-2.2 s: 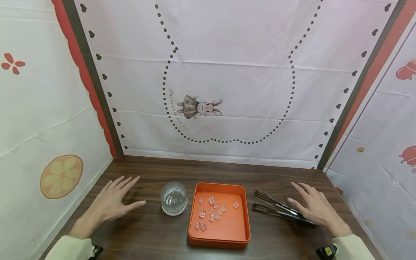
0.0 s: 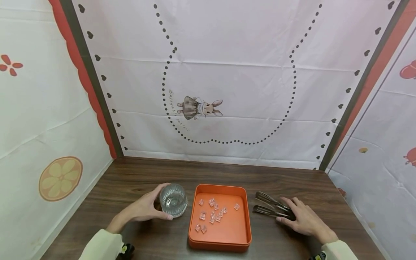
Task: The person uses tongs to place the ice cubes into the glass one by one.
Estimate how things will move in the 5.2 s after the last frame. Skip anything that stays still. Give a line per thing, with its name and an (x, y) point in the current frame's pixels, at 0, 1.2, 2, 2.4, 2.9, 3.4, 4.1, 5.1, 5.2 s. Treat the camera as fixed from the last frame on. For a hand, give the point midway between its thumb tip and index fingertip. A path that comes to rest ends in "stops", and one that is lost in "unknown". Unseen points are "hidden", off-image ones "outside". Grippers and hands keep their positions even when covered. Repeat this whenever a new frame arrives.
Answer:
ribbed clear glass: (174, 200) (174, 200) (174, 200) (175, 200) (174, 201) (175, 206) (176, 210) stops
metal tongs: (283, 210) (283, 211) (284, 211) (285, 208) (281, 204) (269, 202) (251, 200) (239, 200) (239, 200)
left hand: (164, 198) (167, 198) (169, 196) (170, 195) (170, 196) (171, 201) (172, 207) stops
right hand: (269, 206) (270, 211) (270, 208) (270, 205) (265, 201) (253, 200) (236, 199) (223, 200) (223, 200)

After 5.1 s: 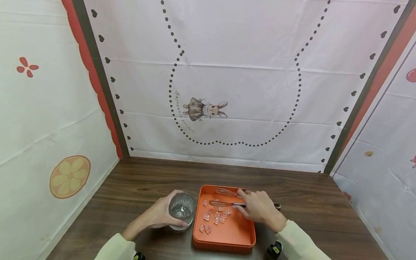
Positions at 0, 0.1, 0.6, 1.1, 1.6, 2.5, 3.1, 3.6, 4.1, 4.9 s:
metal tongs: (243, 201) (243, 201) (241, 201) (241, 203) (241, 203) (241, 200) (245, 197) (244, 195) (237, 193) (222, 194)
clear ice cube: (216, 203) (216, 203) (216, 203) (216, 203) (216, 202) (217, 198) (219, 196) (217, 193) (210, 193) (194, 195)
right hand: (228, 200) (227, 200) (225, 201) (224, 203) (224, 203) (225, 200) (227, 197) (228, 197) (223, 195) (206, 195)

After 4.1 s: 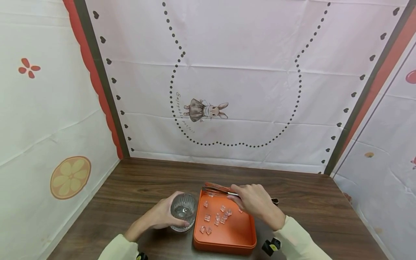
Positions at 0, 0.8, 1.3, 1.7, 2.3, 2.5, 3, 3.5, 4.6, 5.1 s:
metal tongs: (238, 194) (223, 195) (221, 195) (221, 196) (220, 196) (222, 197) (229, 196) (233, 198) (235, 202) (234, 203)
clear ice cube: (211, 194) (195, 195) (193, 196) (193, 197) hidden hidden hidden hidden hidden hidden
right hand: (224, 196) (207, 196) (205, 197) (205, 198) (204, 198) (206, 198) (212, 198) (216, 198) (219, 204) (218, 204)

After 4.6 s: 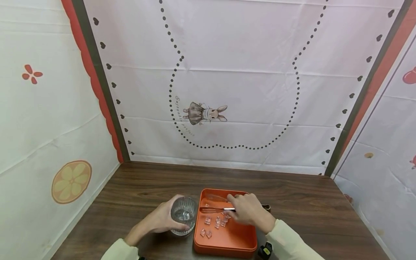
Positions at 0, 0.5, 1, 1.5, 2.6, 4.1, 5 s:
clear ice cube: (207, 207) (207, 207) (207, 207) (208, 209) (209, 209) (213, 202) (212, 200)

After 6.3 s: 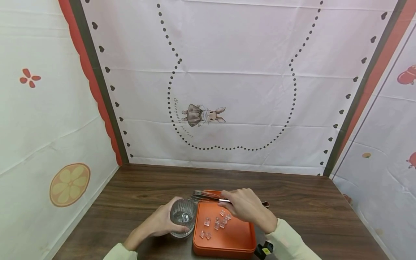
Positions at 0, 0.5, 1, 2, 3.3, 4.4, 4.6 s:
metal tongs: (229, 199) (226, 201) (224, 201) (223, 202) (237, 206) (236, 216) (235, 216)
right hand: (213, 203) (211, 204) (209, 204) (207, 205) (220, 207) (219, 217) (219, 218)

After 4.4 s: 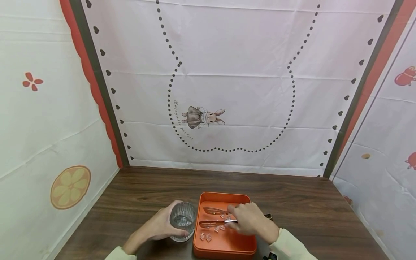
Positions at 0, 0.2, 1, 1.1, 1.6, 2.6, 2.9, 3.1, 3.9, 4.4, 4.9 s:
metal tongs: (236, 217) (235, 218) (236, 217) (236, 216) (239, 211) (241, 206) (239, 206) (237, 206) (228, 206) (223, 208) (221, 209)
clear ice cube: (207, 225) (207, 225) (209, 219) (209, 218) (212, 210) (213, 203) (211, 202) (209, 203) (197, 204) (192, 206) (190, 207)
right hand: (219, 219) (220, 220) (221, 219) (222, 218) (223, 213) (225, 208) (223, 208) (222, 208) (213, 209) (207, 211) (205, 212)

